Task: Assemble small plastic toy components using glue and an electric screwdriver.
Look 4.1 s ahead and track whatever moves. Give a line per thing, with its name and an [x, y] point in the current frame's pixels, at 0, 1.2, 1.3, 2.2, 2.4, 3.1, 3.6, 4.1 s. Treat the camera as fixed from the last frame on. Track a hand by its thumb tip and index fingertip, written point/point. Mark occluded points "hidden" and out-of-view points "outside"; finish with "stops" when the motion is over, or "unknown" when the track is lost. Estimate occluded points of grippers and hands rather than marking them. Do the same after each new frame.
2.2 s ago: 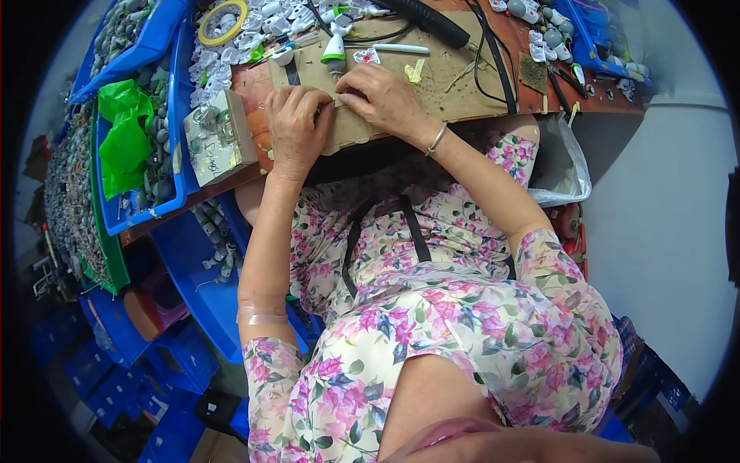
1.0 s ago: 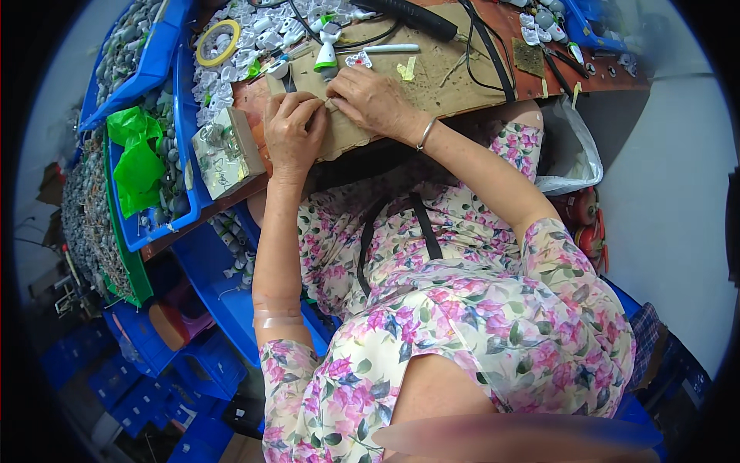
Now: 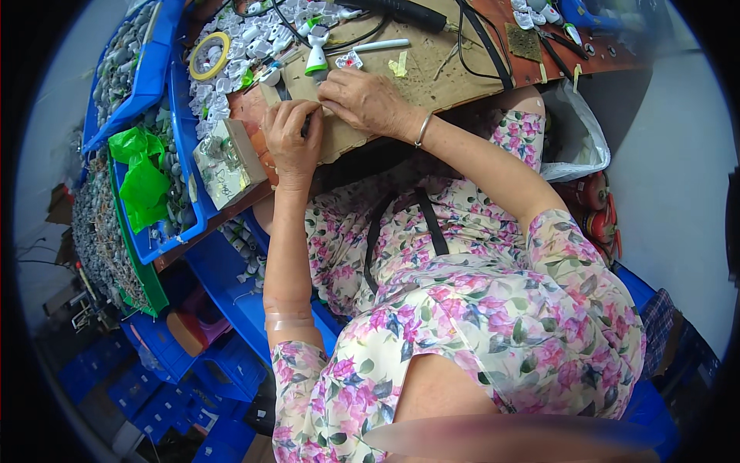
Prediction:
right hand: [325, 107]/[327, 96] [336, 92]/[327, 85] [335, 92]/[325, 86] [327, 89]/[326, 83] [327, 89]/[325, 81] [321, 91]/[321, 87] [324, 92]/[324, 87] [319, 91]/[320, 81]

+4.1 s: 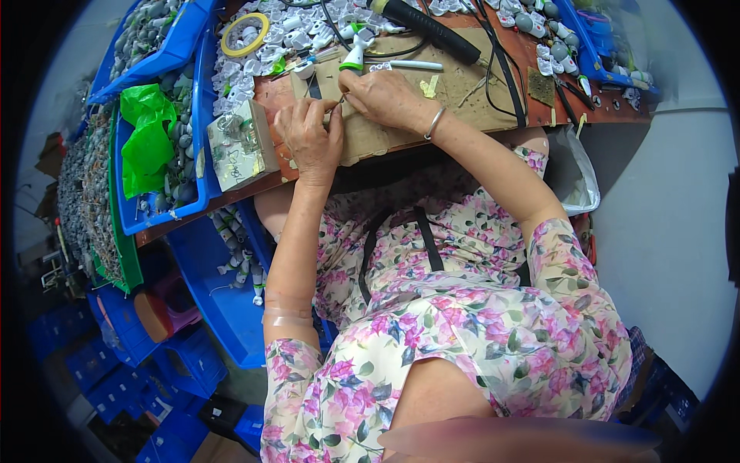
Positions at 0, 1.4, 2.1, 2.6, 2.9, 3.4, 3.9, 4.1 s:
tiny green wired circuit board: [342, 98] [341, 99] [340, 100] [339, 101] [339, 101] [339, 101] [331, 104] [324, 101]
small dark hand tool: [327, 117] [326, 120] [327, 121] [325, 121] [326, 119] [325, 121] [317, 117] [316, 106]
left hand: [338, 108]/[332, 106] [339, 109]/[333, 108] [338, 110]/[332, 109] [336, 110]/[332, 109] [336, 110]/[331, 108] [336, 111]/[331, 110] [325, 109]/[320, 110] [322, 104]/[317, 100]
right hand: [347, 94]/[349, 85] [346, 92]/[349, 83] [348, 90]/[346, 83] [346, 92]/[343, 86] [344, 97]/[346, 90] [346, 98]/[344, 89] [359, 96]/[357, 88] [344, 81]/[327, 68]

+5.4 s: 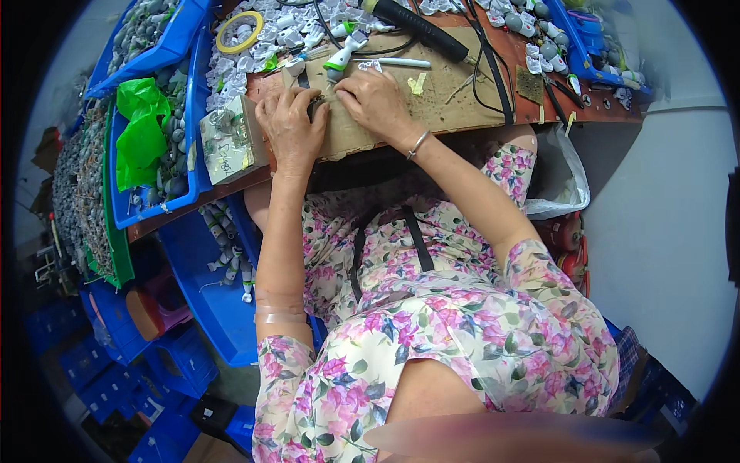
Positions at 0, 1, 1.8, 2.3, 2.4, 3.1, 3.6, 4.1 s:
tiny green wired circuit board: hidden hidden [329, 103] [335, 105] [336, 106] [344, 109] stops
left hand: [324, 105]/[314, 94] [331, 97]/[329, 94] [325, 110]/[319, 106] [317, 115]/[313, 101] [322, 117]/[320, 105] [338, 117]/[338, 113] stops
right hand: [338, 96]/[340, 91] [341, 102]/[348, 99] [343, 106]/[347, 96] [333, 110]/[339, 103] [337, 115]/[343, 108] [351, 113]/[358, 109] [356, 111]/[354, 105] [349, 115]/[354, 108]

